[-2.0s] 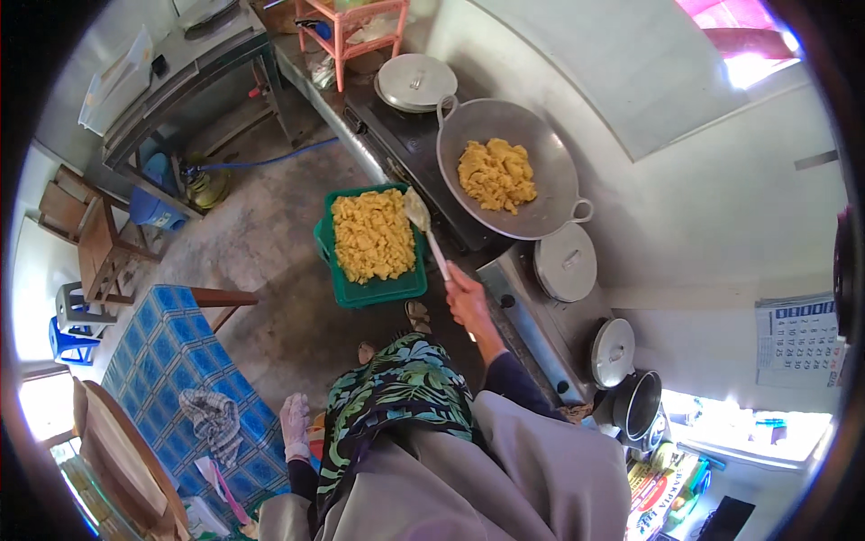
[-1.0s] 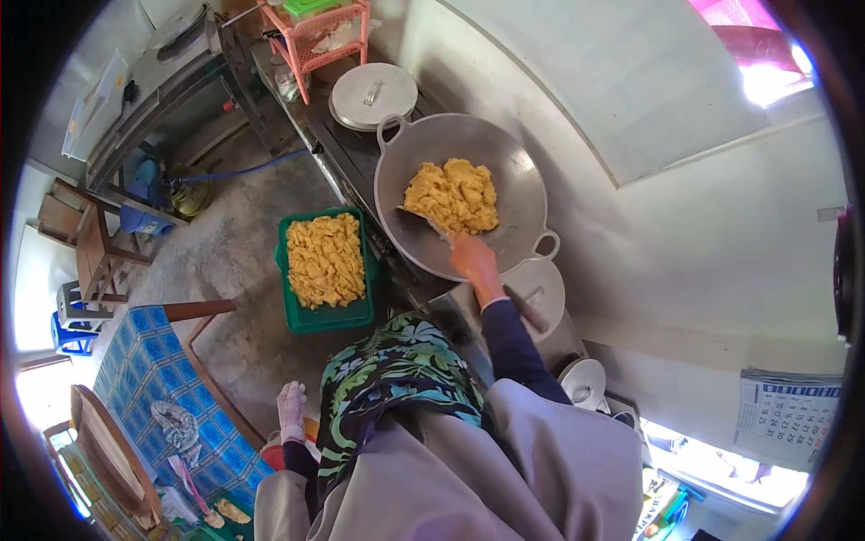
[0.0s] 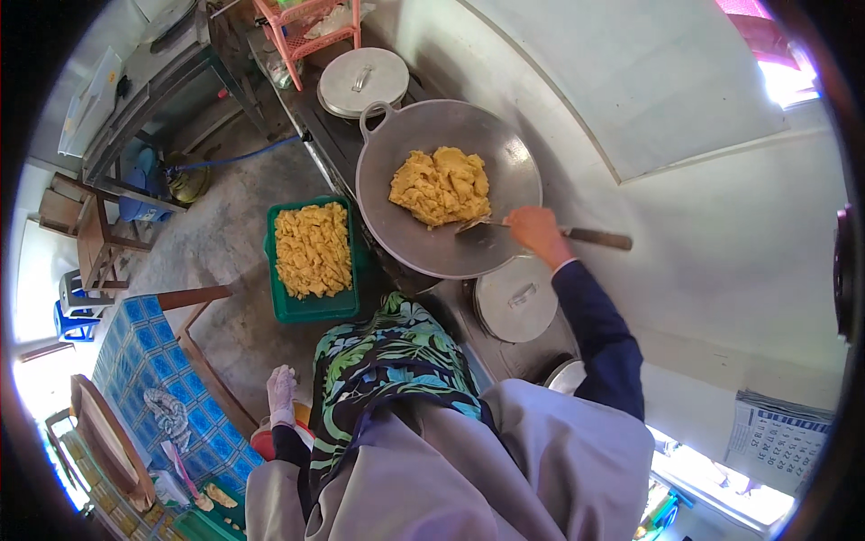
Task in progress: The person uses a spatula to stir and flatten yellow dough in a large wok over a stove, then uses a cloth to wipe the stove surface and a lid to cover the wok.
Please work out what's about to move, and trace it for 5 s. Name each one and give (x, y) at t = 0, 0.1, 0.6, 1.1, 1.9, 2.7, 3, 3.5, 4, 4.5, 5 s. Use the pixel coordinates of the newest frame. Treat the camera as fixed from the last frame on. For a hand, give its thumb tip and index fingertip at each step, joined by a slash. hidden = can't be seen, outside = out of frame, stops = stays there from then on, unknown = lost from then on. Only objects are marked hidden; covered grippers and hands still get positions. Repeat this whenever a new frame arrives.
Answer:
long metal spatula with wooden handle: (541, 229) (567, 220) (594, 186) (566, 164) (525, 94) (508, 203) (488, 209) (522, 213) (510, 232) (505, 243) (492, 251)
left hand: (283, 367)/(288, 367) (282, 368)/(287, 370) (287, 371)/(293, 372) (288, 378)/(293, 377) (294, 397)/(300, 398) (283, 379)/(288, 378) (250, 341)/(254, 343) (240, 335)/(245, 340) (245, 338)/(247, 344) (256, 358)/(259, 362) (268, 351)/(271, 355)
right hand: (514, 223)/(519, 224) (534, 216)/(538, 218) (550, 189)/(557, 188) (535, 161)/(538, 161) (496, 102)/(499, 102) (469, 208)/(470, 208) (457, 212)/(455, 210) (479, 227)/(481, 227) (479, 207)/(483, 206) (480, 219)/(481, 216) (471, 231)/(474, 223)

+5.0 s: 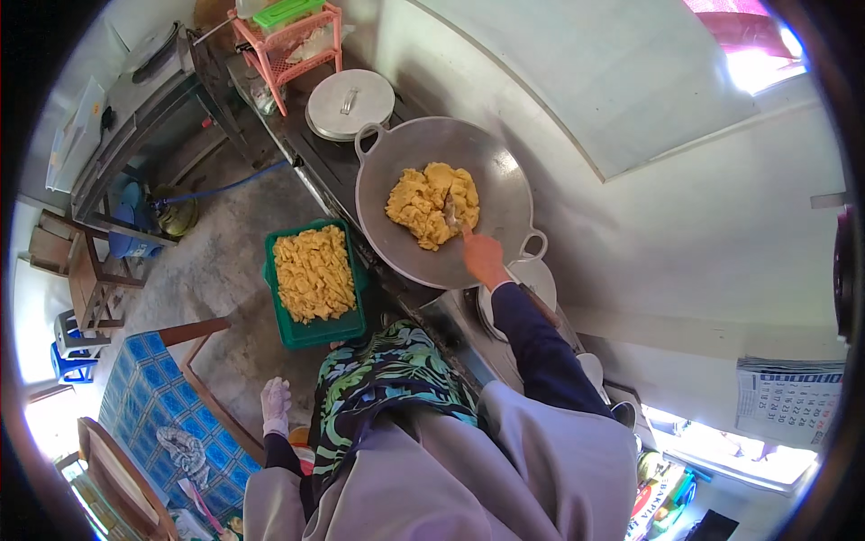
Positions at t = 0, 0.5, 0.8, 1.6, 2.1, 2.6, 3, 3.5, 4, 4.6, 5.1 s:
long metal spatula with wooden handle: (489, 261) (490, 248) (528, 240) (551, 232) (542, 230) (526, 233) (497, 230) (490, 210) (488, 185) (486, 173) (480, 181)
left hand: (279, 379)/(282, 383) (285, 402)/(289, 405) (281, 427)/(289, 428) (293, 415)/(299, 415) (293, 404)/(297, 405) (299, 420)/(304, 421) (298, 431)/(303, 432) (293, 428)/(298, 427) (304, 438)/(308, 437) (292, 407)/(296, 409) (307, 422)/(312, 424)
right hand: (468, 245)/(469, 236) (477, 231)/(476, 228) (496, 226)/(491, 216) (511, 216)/(509, 213) (508, 217)/(505, 214) (490, 228)/(482, 220) (469, 218)/(464, 212) (456, 202)/(455, 202) (451, 183)/(454, 183) (449, 171)/(446, 169) (452, 175)/(448, 177)

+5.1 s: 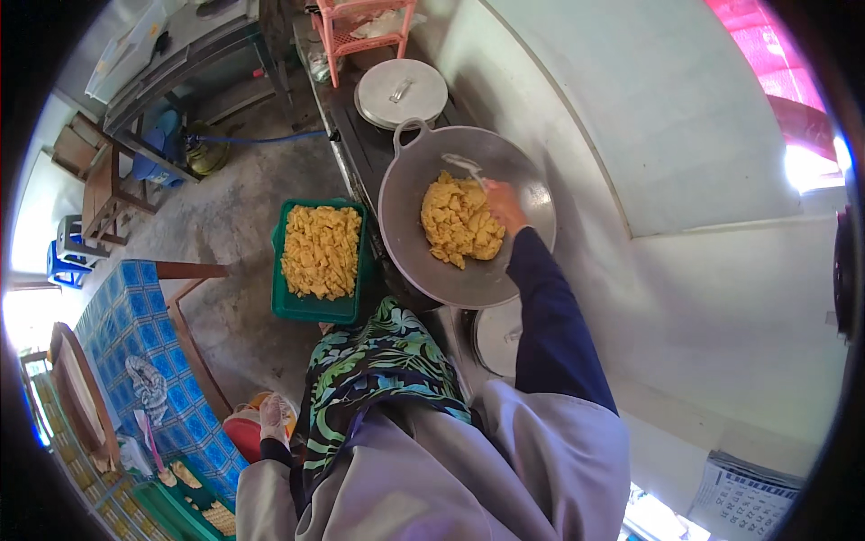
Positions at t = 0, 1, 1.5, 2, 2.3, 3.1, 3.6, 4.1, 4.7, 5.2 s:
long metal spatula with wooden handle: (503, 206) (486, 255) hidden hidden hidden (470, 281) (430, 264) (409, 258) (408, 257) (399, 254)
pink plastic spatula: (151, 444) (151, 444) (151, 444) (149, 420) (140, 442) (530, 329) (491, 232) (492, 221) (487, 220) (479, 228)
left hand: (274, 395)/(278, 398) (248, 386)/(249, 381) (189, 468)/(193, 460) (146, 430)/(143, 431) (145, 427)/(149, 421) (491, 244)/(488, 252) (448, 255)/(445, 267) (427, 254)/(426, 262) stops
right hand: (477, 193)/(473, 193) (481, 227)/(486, 217) (410, 219)/(412, 206) (323, 335)/(322, 320) (285, 378)/(283, 361) (519, 338)/(517, 332) (489, 251)/(496, 241) (485, 247)/(488, 233) stops

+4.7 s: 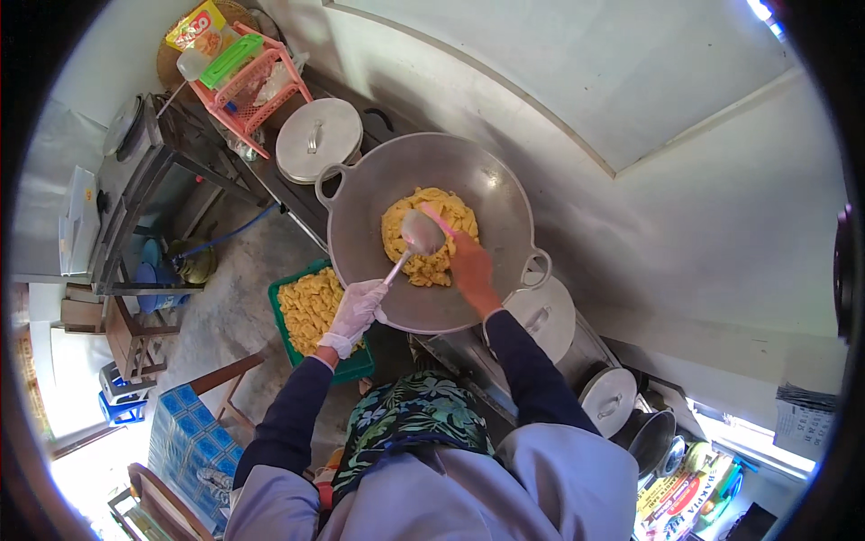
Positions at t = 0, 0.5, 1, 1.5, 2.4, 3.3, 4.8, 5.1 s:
long metal spatula with wooden handle: (373, 300) (365, 300) (379, 289) (383, 293) (395, 295) (392, 317) (397, 319) (401, 321)
pink plastic spatula: (442, 223) (437, 235) (439, 233) (426, 241) (480, 245) (436, 240) (437, 258) (446, 253)
left hand: (386, 283)/(393, 288) (387, 287)/(392, 294) (391, 275)/(398, 279) (392, 279)/(399, 281) (406, 282)/(406, 289) (393, 292)/(401, 311) (400, 291)/(405, 313) (405, 293)/(410, 315)
right hand: (456, 252)/(453, 239) (460, 250)/(451, 239) (455, 265)/(452, 255) (447, 268)/(443, 258) (481, 262)/(477, 253) (442, 271)/(439, 262) (440, 271)/(445, 272) (444, 268)/(450, 268)

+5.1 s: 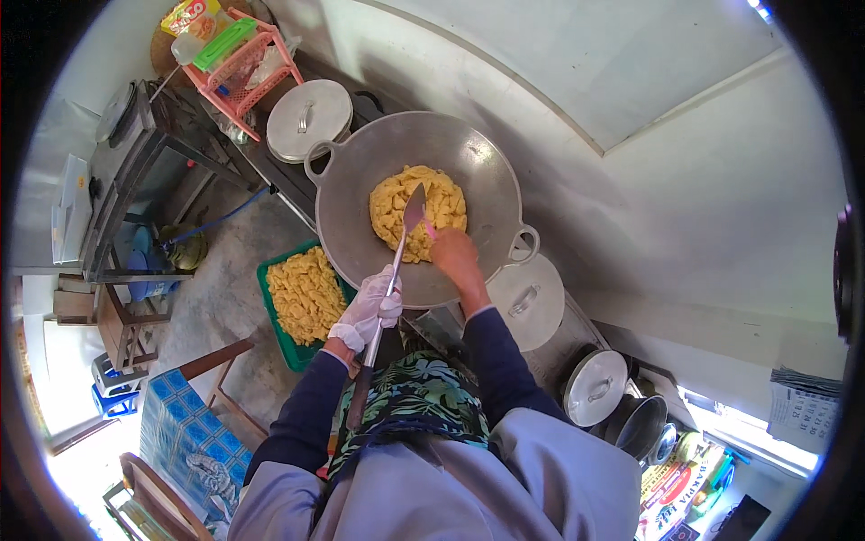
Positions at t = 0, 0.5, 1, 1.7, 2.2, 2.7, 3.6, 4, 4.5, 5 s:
long metal spatula with wooden handle: (387, 298) (383, 303) (378, 302) (354, 312) (336, 325) (330, 279) (414, 265) (399, 279) (405, 281) (405, 281)
pink plastic spatula: (432, 231) (428, 214) (426, 241) (431, 249) (457, 247) (476, 264) (508, 254) (490, 225) (481, 266) (276, 529)
left hand: (391, 269)/(396, 291) (389, 275)/(393, 297) (382, 275)/(387, 296) (365, 296)/(368, 309) (349, 319)/(350, 308) (367, 277)/(367, 263) (435, 256)/(432, 256) (416, 258)/(415, 264) (295, 445)/(294, 440) (314, 531)/(322, 526)
right hand: (431, 246)/(437, 247) (435, 237)/(437, 234) (438, 245)/(435, 253) (448, 249)/(452, 250) (469, 255)/(476, 255) (486, 276)/(488, 272) (518, 270)/(521, 262) (508, 246)/(507, 240) (473, 233)/(479, 226) (280, 521)/(276, 523)

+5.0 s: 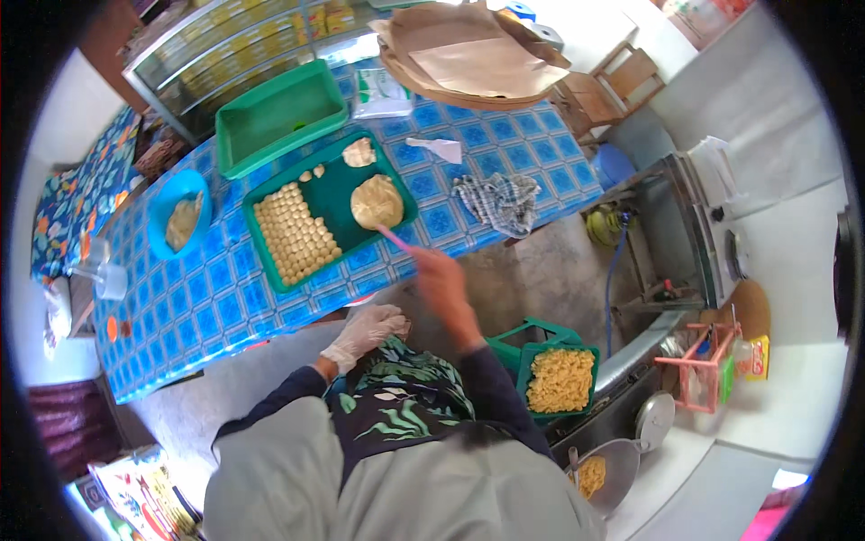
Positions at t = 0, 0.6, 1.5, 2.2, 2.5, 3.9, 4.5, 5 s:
pink plastic spatula: (403, 245) hidden hidden hidden hidden hidden (320, 241) (320, 241)
checked dish cloth: (497, 202) (487, 248) (342, 466) (244, 373) (240, 441) outside outside outside
small white cloth: (438, 149) (460, 166) (510, 288) (466, 451) (388, 477) (265, 488) (321, 420) (591, 388)
left hand: (398, 322)/(392, 327) (440, 214)/(447, 212) (496, 371)/(492, 370) (478, 478)/(478, 479) (382, 504)/(384, 500) (263, 515)/(268, 513) (311, 470)/(313, 470) (601, 427)/(605, 424)
right hand: (419, 269)/(414, 255) (472, 243)/(473, 235) (343, 468)/(341, 469) (261, 377)/(263, 380) (234, 442)/(239, 444) outside outside outside

